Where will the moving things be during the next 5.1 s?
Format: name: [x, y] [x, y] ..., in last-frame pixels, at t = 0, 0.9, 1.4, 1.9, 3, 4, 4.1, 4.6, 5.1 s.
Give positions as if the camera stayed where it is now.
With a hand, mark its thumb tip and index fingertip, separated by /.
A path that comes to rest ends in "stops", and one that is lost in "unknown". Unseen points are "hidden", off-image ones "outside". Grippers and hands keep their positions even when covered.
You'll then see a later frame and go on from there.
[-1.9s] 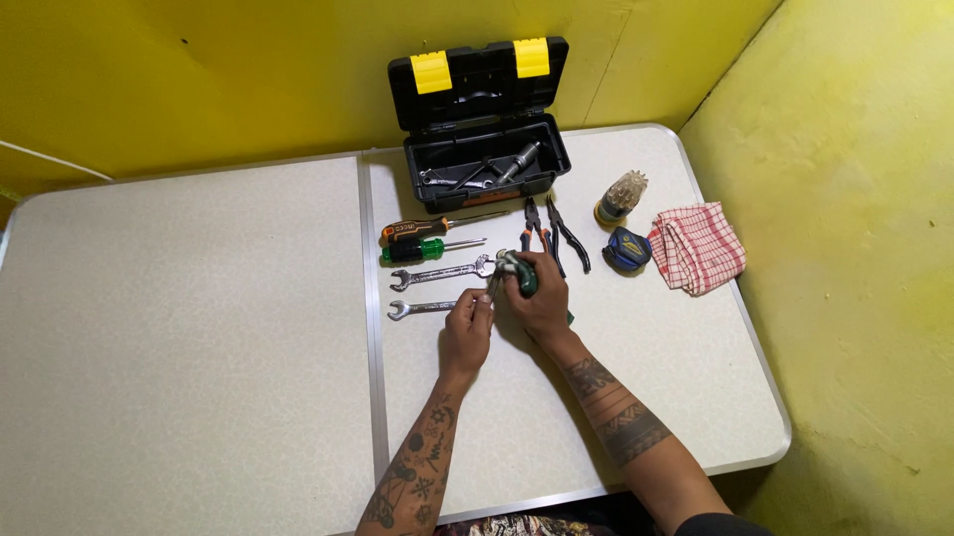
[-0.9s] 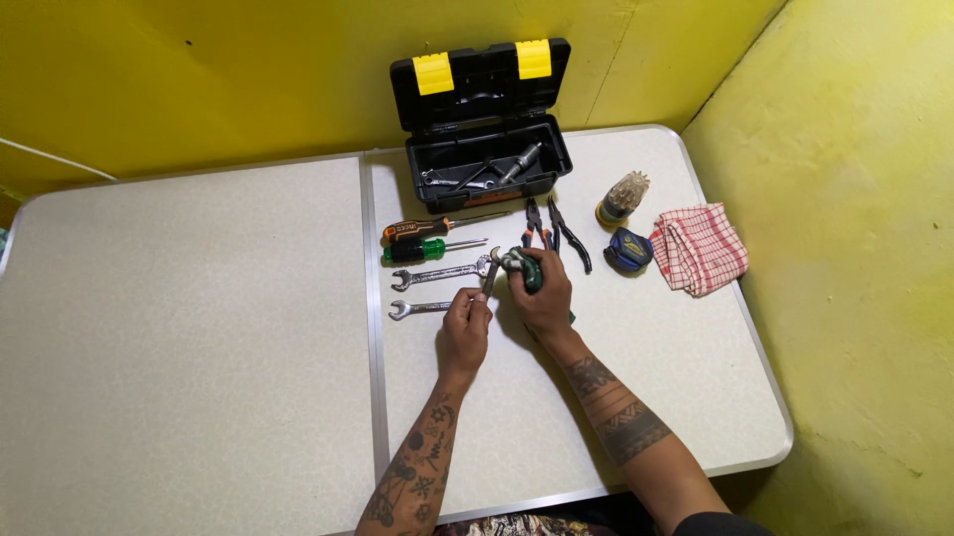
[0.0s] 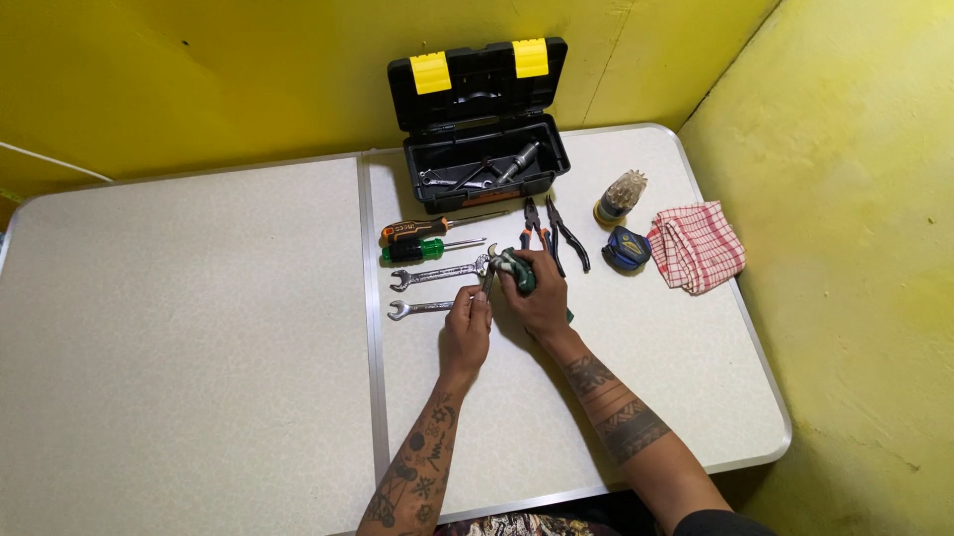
right hand: [503, 270]/[513, 253] [493, 290]/[495, 266] [500, 282]/[503, 259] [509, 273]/[513, 253] [497, 283]/[502, 260] [508, 272]/[513, 253] [518, 268]/[524, 247] [514, 271]/[520, 251] [513, 271]/[517, 252]

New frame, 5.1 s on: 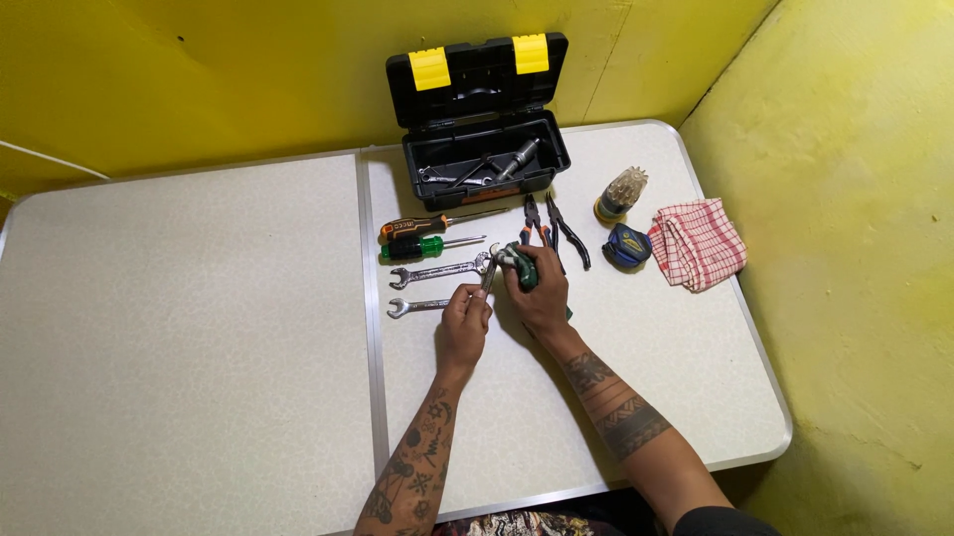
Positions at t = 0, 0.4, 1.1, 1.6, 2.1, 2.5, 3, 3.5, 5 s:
right hand: [512, 268]/[517, 249] [528, 259]/[535, 242] [493, 281]/[503, 257] [490, 279]/[503, 253] [499, 275]/[506, 254] [491, 276]/[504, 251] [488, 281]/[502, 251] [493, 282]/[504, 255] [508, 272]/[515, 251]

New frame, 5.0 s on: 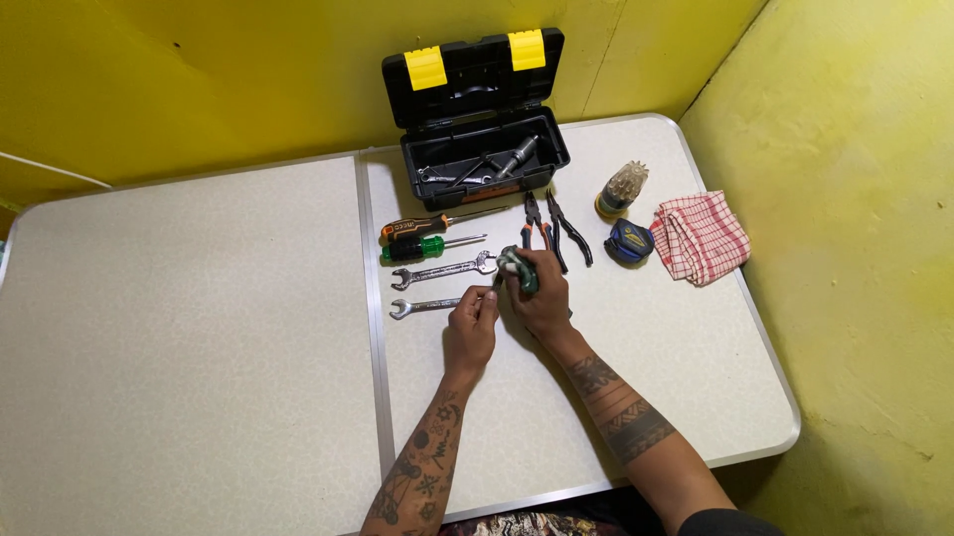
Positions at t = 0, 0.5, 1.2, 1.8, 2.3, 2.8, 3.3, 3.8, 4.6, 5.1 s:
right hand: [511, 272]/[518, 250] [508, 271]/[518, 251] [518, 262]/[530, 246] [514, 273]/[525, 252] [518, 274]/[524, 251] [503, 282]/[511, 258] [499, 289]/[505, 262] [511, 279]/[517, 255] stops

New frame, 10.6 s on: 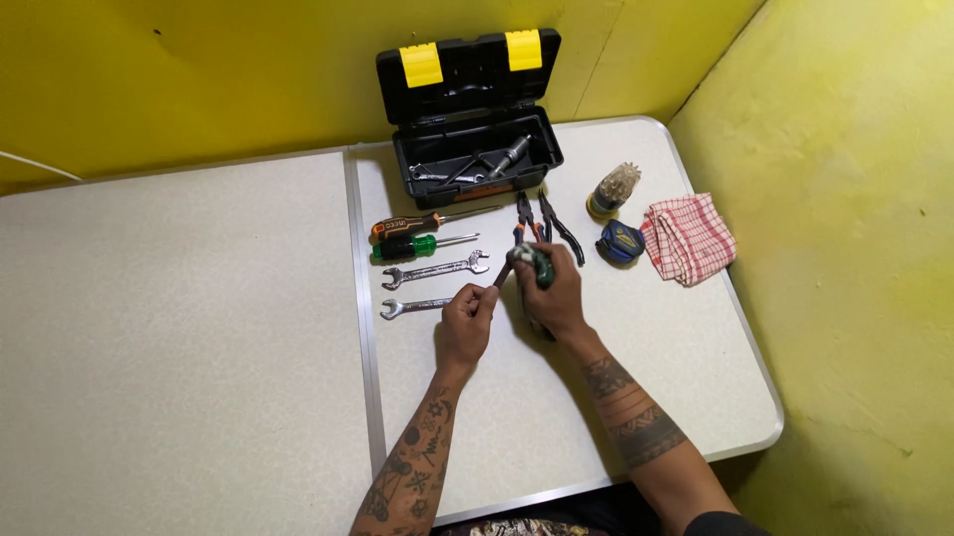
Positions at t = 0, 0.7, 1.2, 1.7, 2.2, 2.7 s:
small open-end wrench: [498, 283] [491, 287] [491, 277] [453, 270] [444, 329] [451, 324]
green and white striped cloth: [534, 266] [529, 286] [526, 283] [507, 292] [521, 298] [495, 320]
left hand: [493, 290]/[495, 306] [484, 292]/[490, 302] [493, 285]/[493, 268] [456, 269]/[451, 259] [437, 337]/[447, 328] [442, 334]/[444, 327]
right hand: [520, 263]/[532, 247] [525, 253]/[529, 238] [501, 264]/[511, 236] [487, 293]/[494, 264] [504, 297]/[508, 270] [482, 334]/[473, 303]

